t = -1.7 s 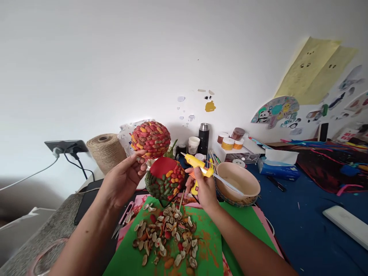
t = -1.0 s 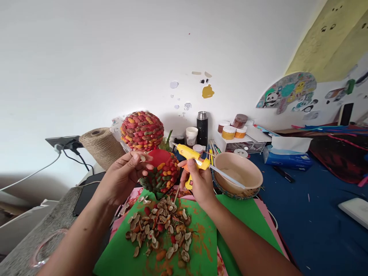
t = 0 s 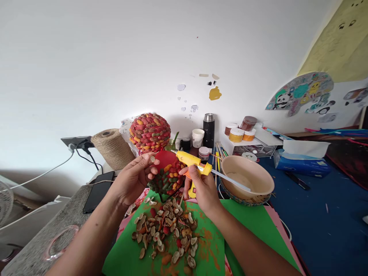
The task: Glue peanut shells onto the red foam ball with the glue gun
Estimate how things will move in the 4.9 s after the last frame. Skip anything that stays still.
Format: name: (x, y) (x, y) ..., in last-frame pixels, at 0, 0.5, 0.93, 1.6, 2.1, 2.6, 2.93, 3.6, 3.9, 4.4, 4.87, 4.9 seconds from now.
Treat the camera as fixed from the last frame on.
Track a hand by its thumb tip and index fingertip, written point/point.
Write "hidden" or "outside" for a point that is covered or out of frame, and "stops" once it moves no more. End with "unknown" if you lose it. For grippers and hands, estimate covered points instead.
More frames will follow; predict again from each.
yellow hot glue gun: (191, 162) (191, 162) (189, 162) (186, 165) (181, 170) stops
greenish peanut shell: (151, 158) (151, 158) (154, 157) (156, 157) (156, 161) (158, 161) stops
left hand: (154, 155)/(153, 155) (155, 154)/(154, 157) (156, 157)/(155, 154) (159, 160)/(158, 154) (161, 161)/(159, 158) (163, 162)/(159, 160) stops
right hand: (190, 163)/(178, 175) (189, 164)/(177, 175) (187, 165)/(177, 177) (185, 168)/(175, 181) (178, 174)/(172, 186) (178, 174)/(172, 185) (177, 174)/(173, 185) stops

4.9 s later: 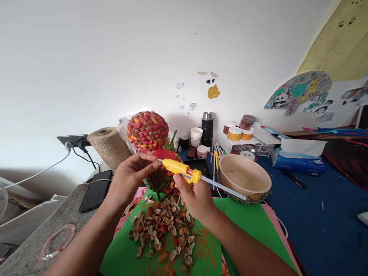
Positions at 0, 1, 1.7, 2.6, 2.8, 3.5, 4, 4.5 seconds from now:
right hand: (173, 174)/(171, 182) (174, 173)/(172, 183) (174, 173)/(173, 185) (173, 174)/(172, 184) (173, 174)/(172, 185) (171, 175)/(171, 187) (171, 175)/(171, 187) (179, 169)/(179, 185)

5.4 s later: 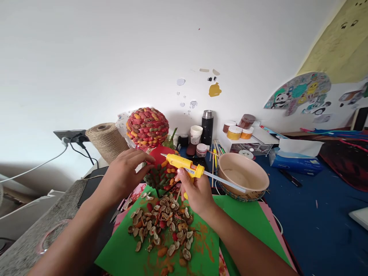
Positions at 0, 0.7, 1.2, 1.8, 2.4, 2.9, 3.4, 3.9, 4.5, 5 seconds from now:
left hand: (151, 162)/(153, 164) (152, 163)/(157, 166) (150, 163)/(158, 165) (151, 163)/(158, 165) (152, 164)/(157, 166) (154, 164)/(157, 165) (155, 164)/(157, 166) (158, 219)/(163, 227) (163, 223)/(163, 230) (157, 218)/(156, 220)

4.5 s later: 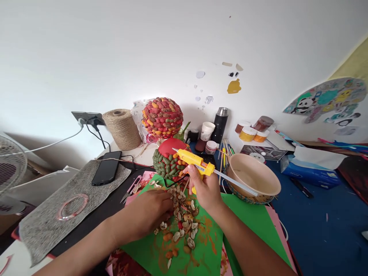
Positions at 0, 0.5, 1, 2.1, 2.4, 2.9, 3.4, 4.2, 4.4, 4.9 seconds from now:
yellow hot glue gun: (194, 161) (193, 162) (196, 162) (194, 163) (191, 164) (192, 163) (204, 157) (207, 155) (207, 153) (197, 163)
red painted peanut shell: hidden (166, 205) (161, 146) (169, 149) (170, 151) (164, 145) (184, 172) (193, 225) (183, 167) (165, 148)
left hand: (170, 211)/(169, 218) (167, 206)/(165, 207) (162, 147)/(162, 144) (172, 150)/(169, 145) (173, 152)/(170, 147) (169, 146)/(165, 143) (184, 172)/(185, 168) (191, 218)/(200, 217) (180, 173)/(181, 168) (170, 148)/(166, 145)
right hand: (189, 165)/(183, 176) (189, 165)/(181, 175) (191, 164)/(183, 174) (190, 167)/(181, 177) (188, 167)/(179, 177) (190, 167)/(180, 176) (205, 156)/(186, 166) (211, 153)/(187, 157) (210, 153)/(187, 159) (196, 167)/(181, 175)

